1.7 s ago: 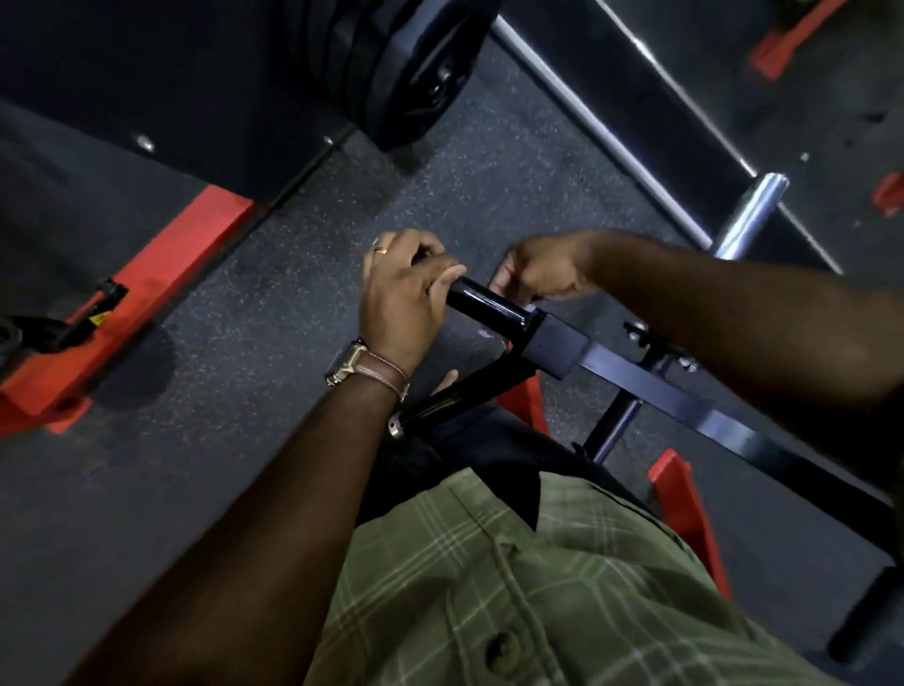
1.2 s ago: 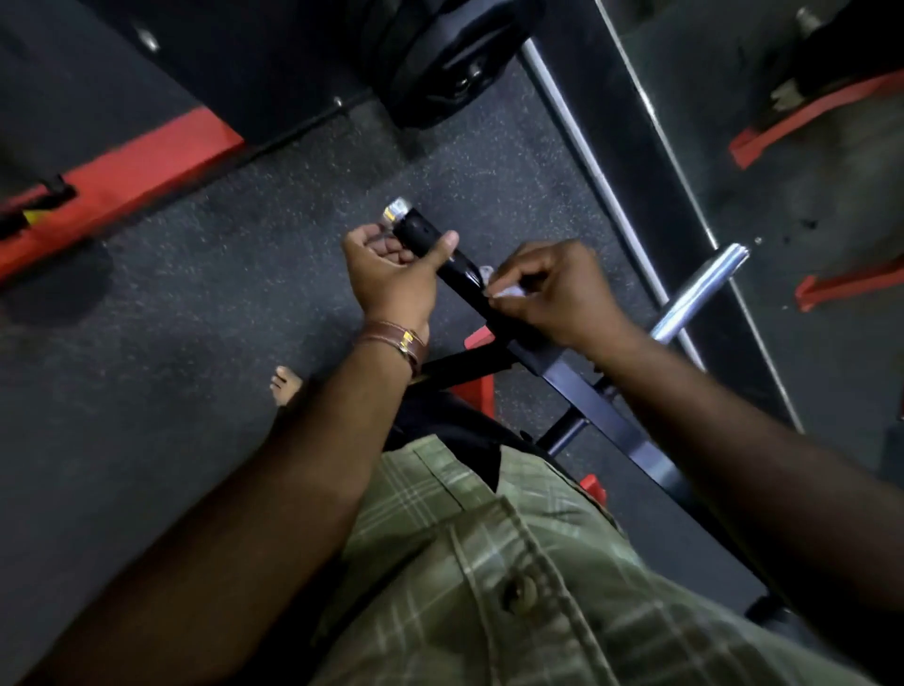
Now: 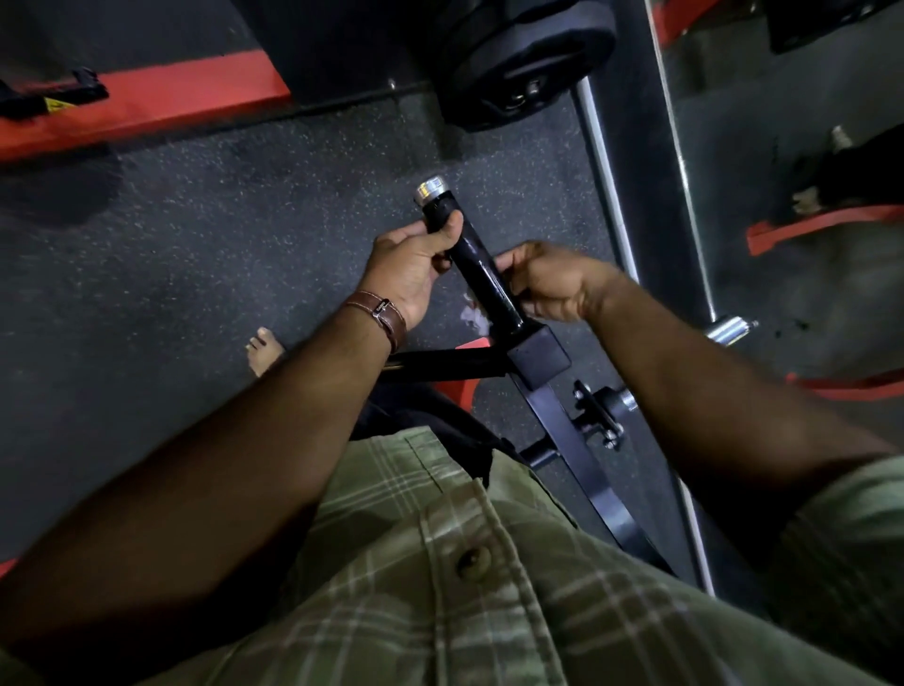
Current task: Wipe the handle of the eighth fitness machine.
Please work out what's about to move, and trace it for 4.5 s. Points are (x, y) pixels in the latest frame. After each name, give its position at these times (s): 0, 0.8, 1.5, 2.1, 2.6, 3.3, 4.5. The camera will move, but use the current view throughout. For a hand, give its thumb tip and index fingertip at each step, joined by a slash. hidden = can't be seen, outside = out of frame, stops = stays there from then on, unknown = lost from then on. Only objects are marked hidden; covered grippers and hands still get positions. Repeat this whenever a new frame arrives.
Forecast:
white cleaning wipe: (475, 317) (509, 247) (503, 277) (479, 266) (458, 257) (462, 202) (439, 179)
left hand: (460, 226)/(461, 227) (456, 219)/(465, 220) (454, 220)/(467, 225) (393, 210)/(461, 229) (396, 212)/(458, 228) (411, 237)/(434, 227) (424, 236)/(461, 261)
right hand: (501, 292)/(468, 286) (490, 267)/(491, 244) (497, 278)/(490, 263) (434, 244)/(442, 243) (472, 255)/(474, 248) (453, 227)/(428, 227) (430, 172)/(443, 162)

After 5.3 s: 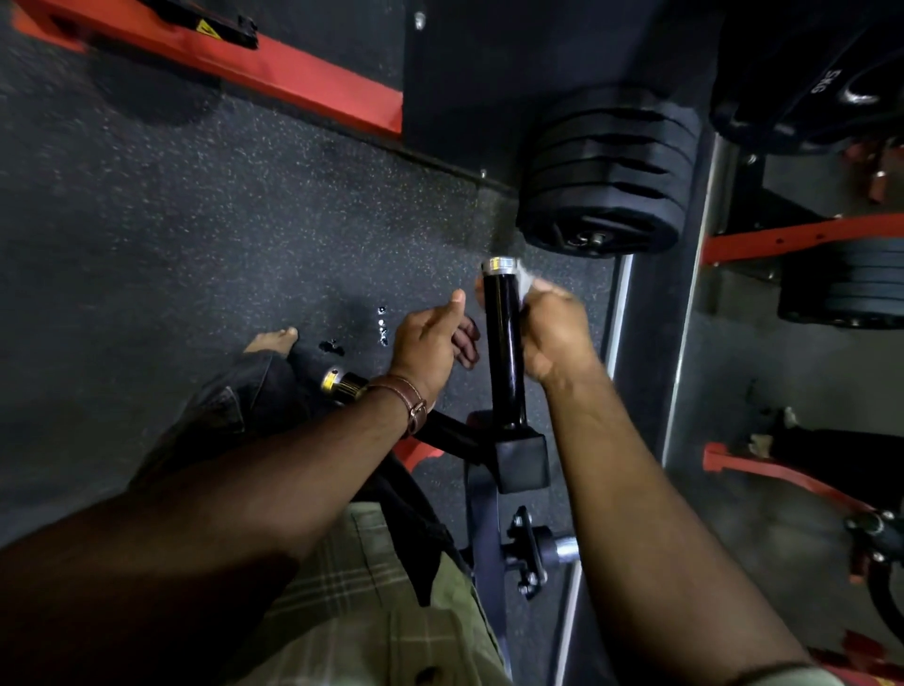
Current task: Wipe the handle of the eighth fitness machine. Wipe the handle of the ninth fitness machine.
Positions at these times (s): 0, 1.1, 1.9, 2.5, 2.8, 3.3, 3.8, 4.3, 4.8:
white cleaning wipe: (524, 280) (502, 247) (521, 372) (581, 375) (736, 321) hidden hidden hidden hidden
left hand: (461, 293)/(478, 339) (463, 301)/(477, 343) (503, 327)/(494, 375) (569, 349)/(550, 384) (723, 347)/(711, 322) unknown
right hand: (506, 280)/(487, 277) (495, 255)/(485, 260) (517, 372)/(518, 362) (567, 381)/(587, 367) (692, 370)/(756, 331) unknown

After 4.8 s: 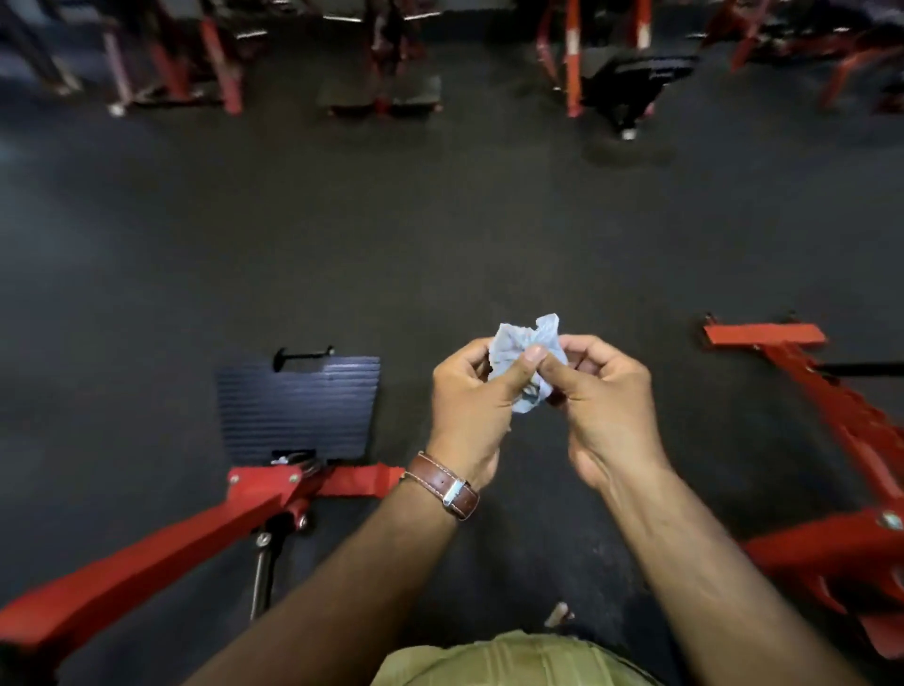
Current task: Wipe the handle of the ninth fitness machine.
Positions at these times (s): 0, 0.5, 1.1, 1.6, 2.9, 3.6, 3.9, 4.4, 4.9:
white cleaning wipe: (525, 359) (455, 301) (326, 180) (288, 126) outside outside outside outside outside
left hand: (534, 352)/(529, 351) (430, 294)/(437, 302) (291, 164)/(307, 179) (272, 95)/(269, 109) outside outside outside outside outside
right hand: (534, 359)/(542, 346) (480, 278)/(478, 269) (349, 174)/(330, 163) (290, 116)/(277, 105) outside outside outside outside outside

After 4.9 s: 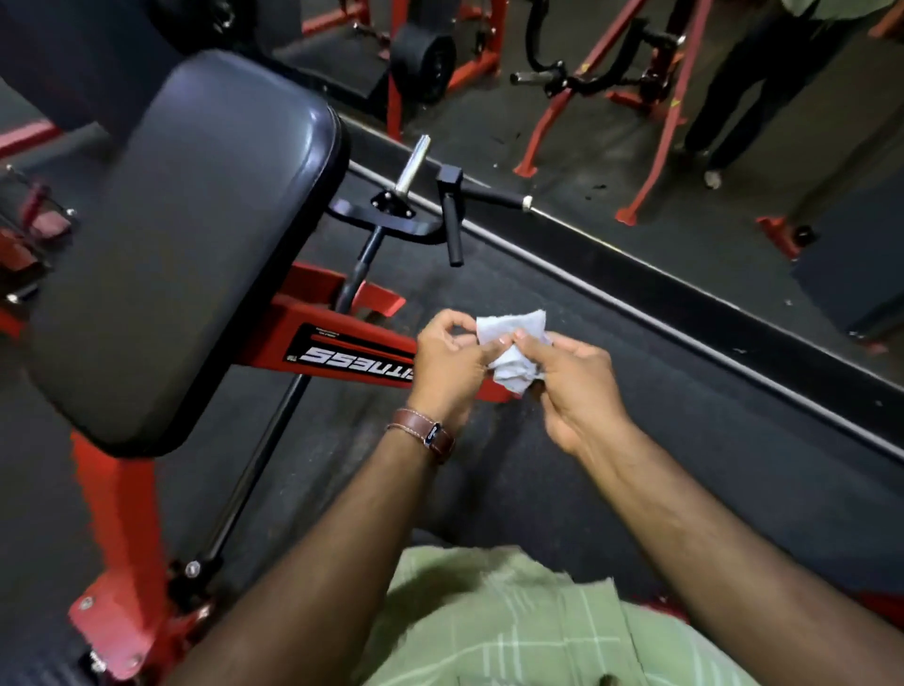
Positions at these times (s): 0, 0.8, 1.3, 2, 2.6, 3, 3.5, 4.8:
white cleaning wipe: (511, 348) (510, 181) (496, 167) (469, 181) (474, 187) (469, 188) (473, 189) (477, 195)
left hand: (505, 342)/(477, 329) (497, 183)/(493, 176) (486, 174)/(486, 171) (491, 202)/(480, 202) (490, 202)/(480, 202) (491, 200)/(485, 196) (493, 201)/(484, 202) (495, 203)/(492, 200)
right hand: (516, 338)/(516, 337) (509, 173)/(513, 167) (493, 167)/(494, 160) (475, 180)/(467, 180) (475, 182)/(475, 185) (473, 183)/(469, 190) (474, 185)/(473, 191) (480, 189)/(476, 194)

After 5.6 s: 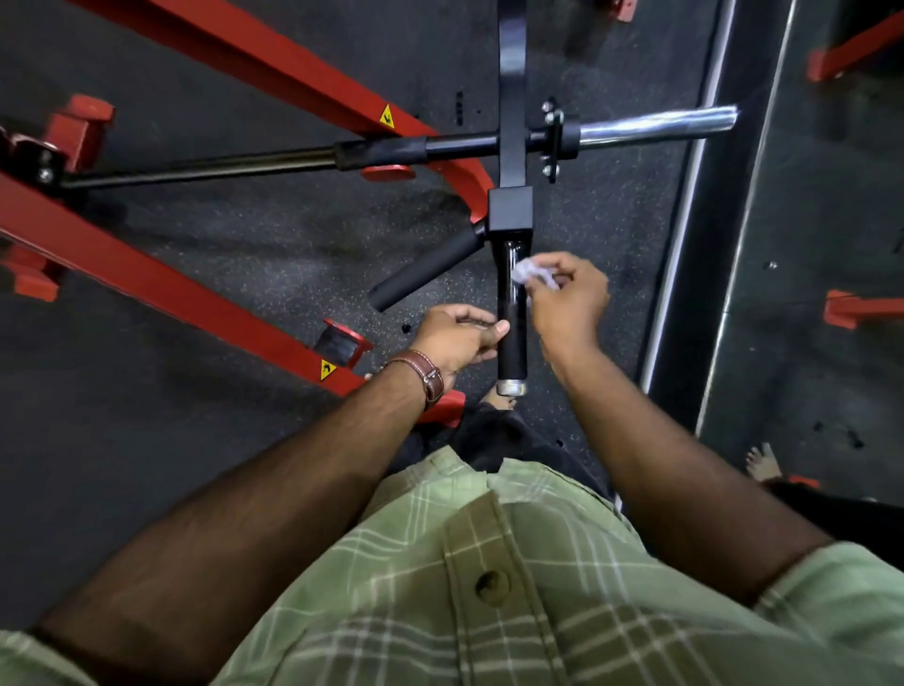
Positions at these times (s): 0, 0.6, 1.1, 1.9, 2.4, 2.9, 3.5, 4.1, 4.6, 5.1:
white cleaning wipe: (531, 274) (533, 288) (535, 301) (512, 305) (510, 338) (532, 340) (496, 270) (486, 366) (507, 365) (533, 312)
left hand: (504, 332)/(495, 325) (502, 330)/(485, 324) (494, 340)/(498, 327) (492, 350)/(499, 335) (490, 352)/(500, 337) (488, 351)/(498, 337) (489, 367)/(498, 343) (485, 401)/(497, 364) (480, 397)/(498, 358) (486, 383)/(497, 350)
right hand: (527, 280)/(522, 264) (490, 286)/(487, 280) (522, 310)/(523, 299) (516, 307)/(511, 304) (514, 346)/(519, 349) (529, 341)/(526, 332) (503, 267)/(497, 276) (487, 383)/(484, 374) (515, 347)/(506, 347) (527, 311)/(530, 303)

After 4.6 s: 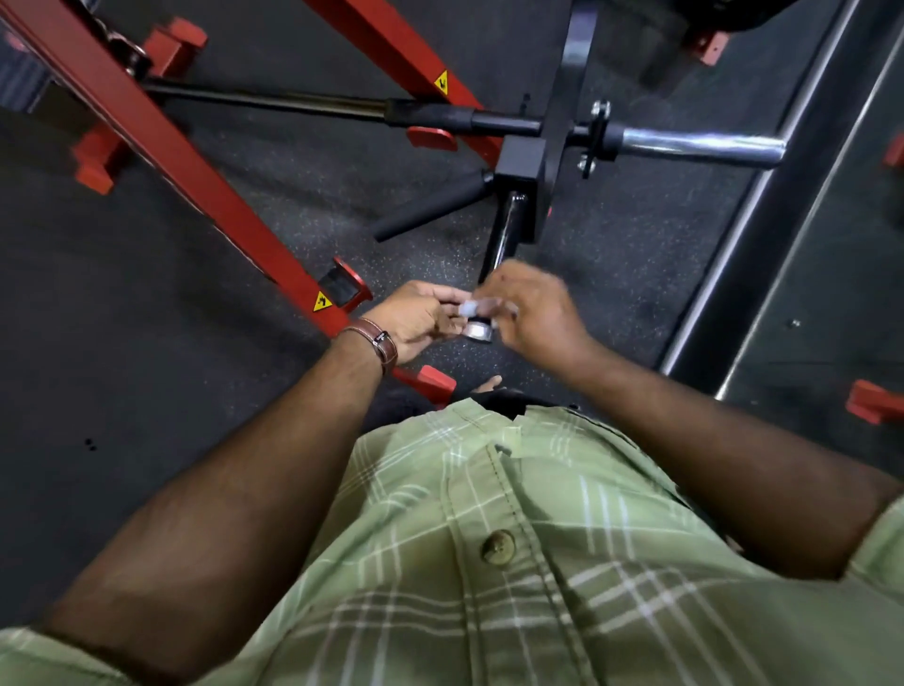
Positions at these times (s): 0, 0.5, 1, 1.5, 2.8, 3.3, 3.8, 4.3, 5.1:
white cleaning wipe: (477, 307) (519, 267) (481, 255) (506, 280) (508, 225) (496, 292) (475, 336) (484, 309) (472, 313)
left hand: (448, 339)/(475, 308) (456, 325)/(475, 298) (446, 330)/(459, 293) (461, 309)/(478, 291) (460, 310)/(480, 291) (486, 267)/(483, 292) (485, 281)/(477, 304) (476, 290)/(477, 299) (476, 290)/(475, 294)
right hand: (490, 289)/(481, 289) (515, 267)/(517, 255) (492, 288)/(478, 268) (493, 273)/(500, 275) (492, 234)/(505, 237) (489, 288)/(495, 286) (485, 328)/(471, 329) (488, 324)/(491, 317) (476, 349)/(492, 304)

